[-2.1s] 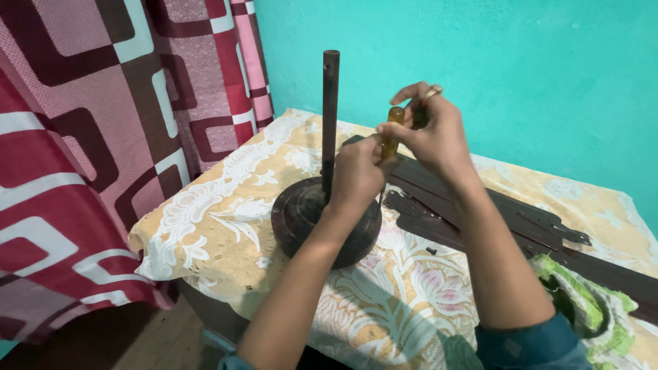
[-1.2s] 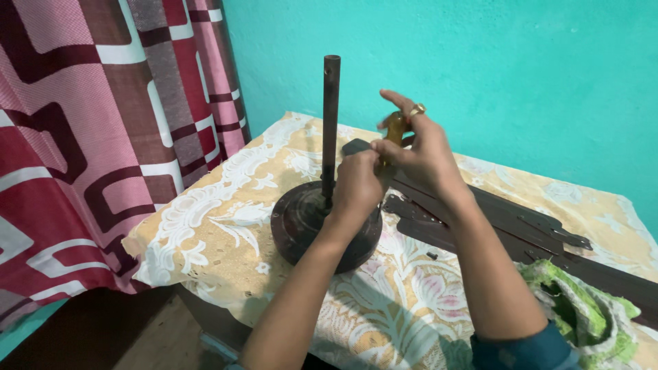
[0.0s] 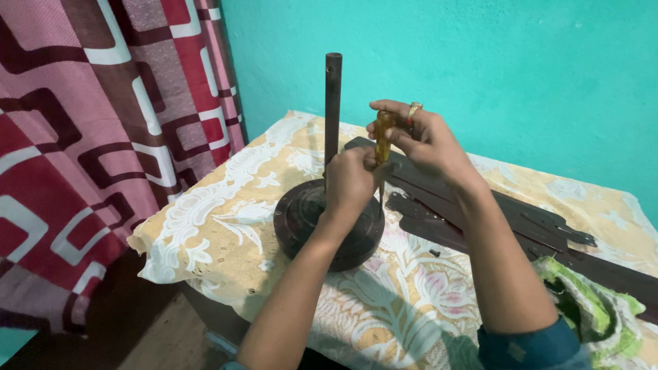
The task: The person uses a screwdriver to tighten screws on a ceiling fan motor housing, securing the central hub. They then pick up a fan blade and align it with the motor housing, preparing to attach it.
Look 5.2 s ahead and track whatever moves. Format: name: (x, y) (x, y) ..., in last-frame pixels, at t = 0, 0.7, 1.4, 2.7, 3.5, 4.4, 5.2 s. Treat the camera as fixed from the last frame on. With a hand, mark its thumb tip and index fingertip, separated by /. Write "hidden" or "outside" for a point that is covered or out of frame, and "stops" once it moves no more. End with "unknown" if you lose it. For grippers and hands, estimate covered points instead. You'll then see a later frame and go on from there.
yellow-handled screwdriver: (382, 152) (377, 153) (380, 157) (391, 164) (392, 164) (398, 168) (377, 165)
left hand: (397, 164)/(380, 160) (393, 169)/(368, 161) (352, 180)/(333, 179) (341, 185)/(338, 177) stops
right hand: (389, 133)/(374, 109) (374, 144)/(366, 115) (377, 145)/(370, 114) (396, 143)/(390, 120) (395, 119)/(401, 116) (426, 101)/(419, 121) (383, 114)/(378, 133)

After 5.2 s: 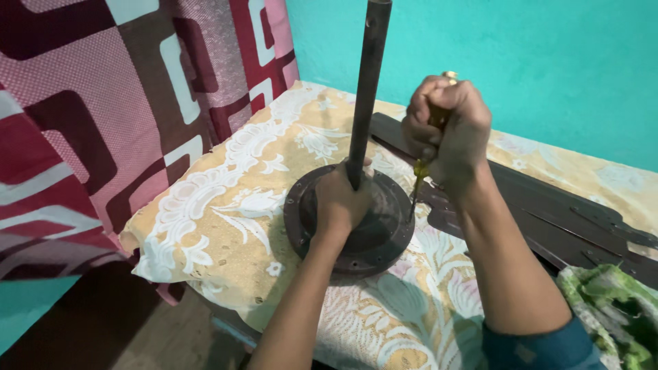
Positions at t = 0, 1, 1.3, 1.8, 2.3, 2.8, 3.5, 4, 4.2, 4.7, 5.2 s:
yellow-handled screwdriver: (425, 159) (455, 165) (459, 167) (443, 169) (440, 167) (437, 161) (452, 160) (441, 164) (430, 162) (449, 156) (462, 169)
right hand: (437, 91)/(429, 117) (505, 90)/(492, 126) (520, 88)/(505, 128) (486, 98)/(481, 132) (474, 85)/(462, 116) (466, 73)/(455, 100) (500, 78)/(484, 114) (483, 86)/(467, 115) (464, 82)/(450, 111) (485, 81)/(466, 98) (476, 116)/(495, 99)

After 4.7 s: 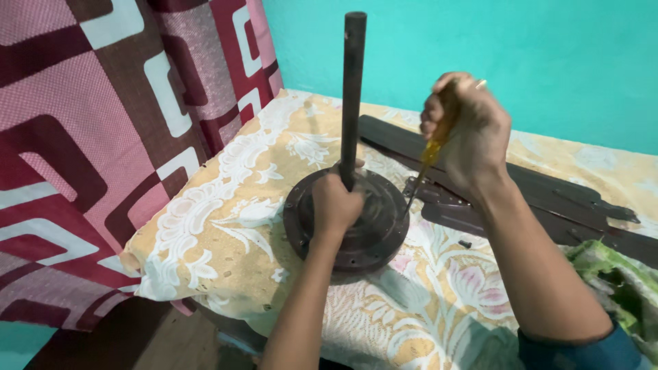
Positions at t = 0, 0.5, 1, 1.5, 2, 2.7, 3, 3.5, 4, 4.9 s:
yellow-handled screwdriver: (433, 150) (449, 162) (451, 161) (440, 156) (410, 154) (407, 150) (434, 135) (485, 170) (445, 203) (402, 272)
left hand: (361, 181)/(361, 165) (361, 173)/(358, 167) (362, 172)/(359, 168) (361, 178)/(360, 167) (364, 176)/(362, 168) (366, 175)/(363, 166) (372, 171)/(346, 163) (370, 170)/(353, 182) (364, 175)/(356, 174) (367, 176)/(360, 188)
right hand: (459, 79)/(444, 96) (454, 112)/(469, 95) (455, 111)/(474, 99) (436, 119)/(433, 89) (414, 129)/(399, 109) (402, 126)/(392, 97) (443, 92)/(457, 60) (522, 169)/(523, 164) (469, 220)/(467, 213) (433, 196)/(425, 196)

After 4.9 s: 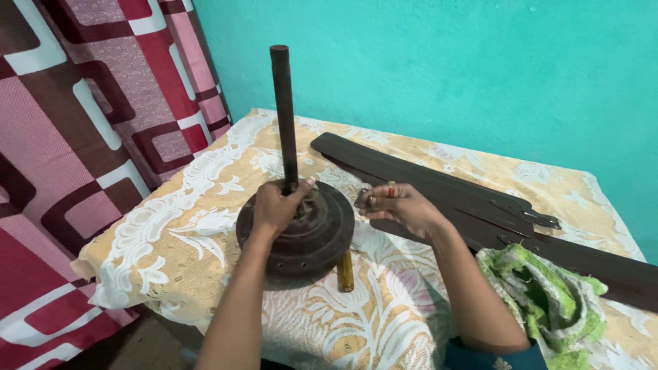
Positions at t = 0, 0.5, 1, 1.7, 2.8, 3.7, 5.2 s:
small dark screw: hidden (357, 216) (348, 214) (350, 220) (353, 212) (348, 205) (378, 223)
left hand: (310, 184)/(306, 195) (316, 193)/(308, 198) (305, 175)/(296, 176) (307, 177)/(303, 178) (311, 172)/(308, 189) (307, 169)/(303, 199) (308, 170)/(297, 176)
right hand: (371, 201)/(365, 202) (367, 215)/(361, 208) (357, 219)/(350, 216) (356, 221)/(352, 218) (355, 213)/(361, 215) (354, 203)/(347, 201) (379, 217)/(378, 217)

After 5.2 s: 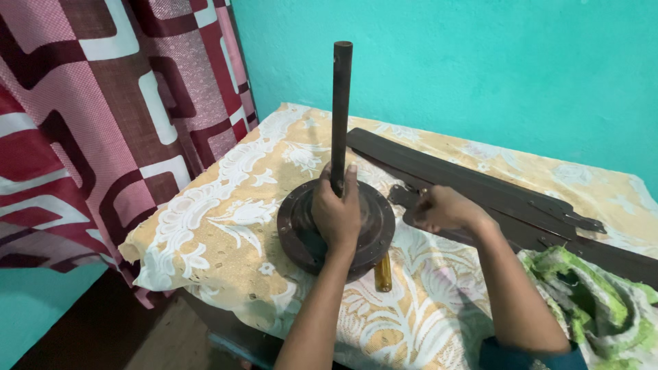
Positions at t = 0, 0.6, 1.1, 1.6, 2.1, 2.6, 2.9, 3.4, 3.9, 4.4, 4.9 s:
dark brown fan blade: (535, 244) (535, 243) (534, 246) (549, 255) (530, 243) (543, 256) (509, 226) (454, 185) (429, 168) (567, 195) (579, 229)
small dark screw: (416, 223) (424, 249) (424, 249) (424, 249) (424, 249) (424, 249) (424, 249) (424, 249) (424, 249) (424, 249) hidden
left hand: (355, 167)/(339, 173) (356, 170)/(324, 164) (349, 169)/(349, 187) (356, 179)/(357, 193) (365, 175)/(306, 144) (390, 193)/(400, 202) (372, 163)/(379, 180) (352, 97)/(357, 131) (322, 46)/(322, 100) (336, 135)/(344, 134) (420, 229)/(415, 230)
right hand: (418, 217)/(417, 217) (405, 206)/(413, 189) (400, 219)/(404, 201) (412, 234)/(411, 214) (405, 214)/(399, 188) (394, 217)/(388, 191) (453, 194)/(439, 177) (507, 178)/(494, 195) (561, 223)/(562, 235) (586, 231)/(580, 220) (563, 224)/(553, 225)

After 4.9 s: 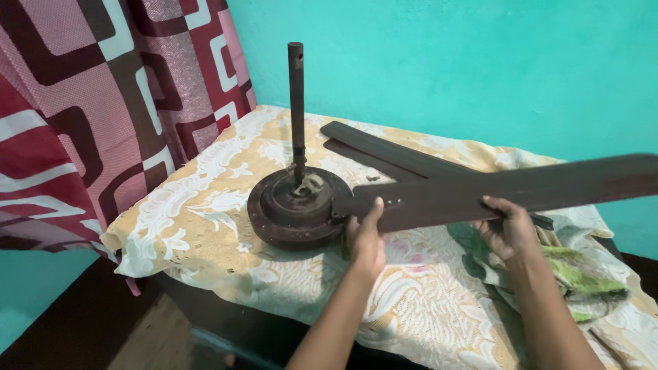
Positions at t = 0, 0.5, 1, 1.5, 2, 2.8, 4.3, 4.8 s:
dark brown fan blade: (499, 195) (498, 207) (490, 188) (485, 216) (497, 233) (483, 239) (491, 241) (492, 243)
left hand: (372, 201)/(370, 205) (385, 209)/(380, 209) (376, 182)/(376, 181) (382, 203)/(384, 205) (389, 217)/(387, 215) (384, 218)/(386, 218) stops
right hand: (489, 194)/(483, 195) (486, 222)/(483, 251) (431, 208)/(428, 195) (429, 257)/(436, 266) (385, 198)/(373, 192) (359, 195)/(353, 190) (345, 199)/(356, 199) (336, 192)/(353, 197)

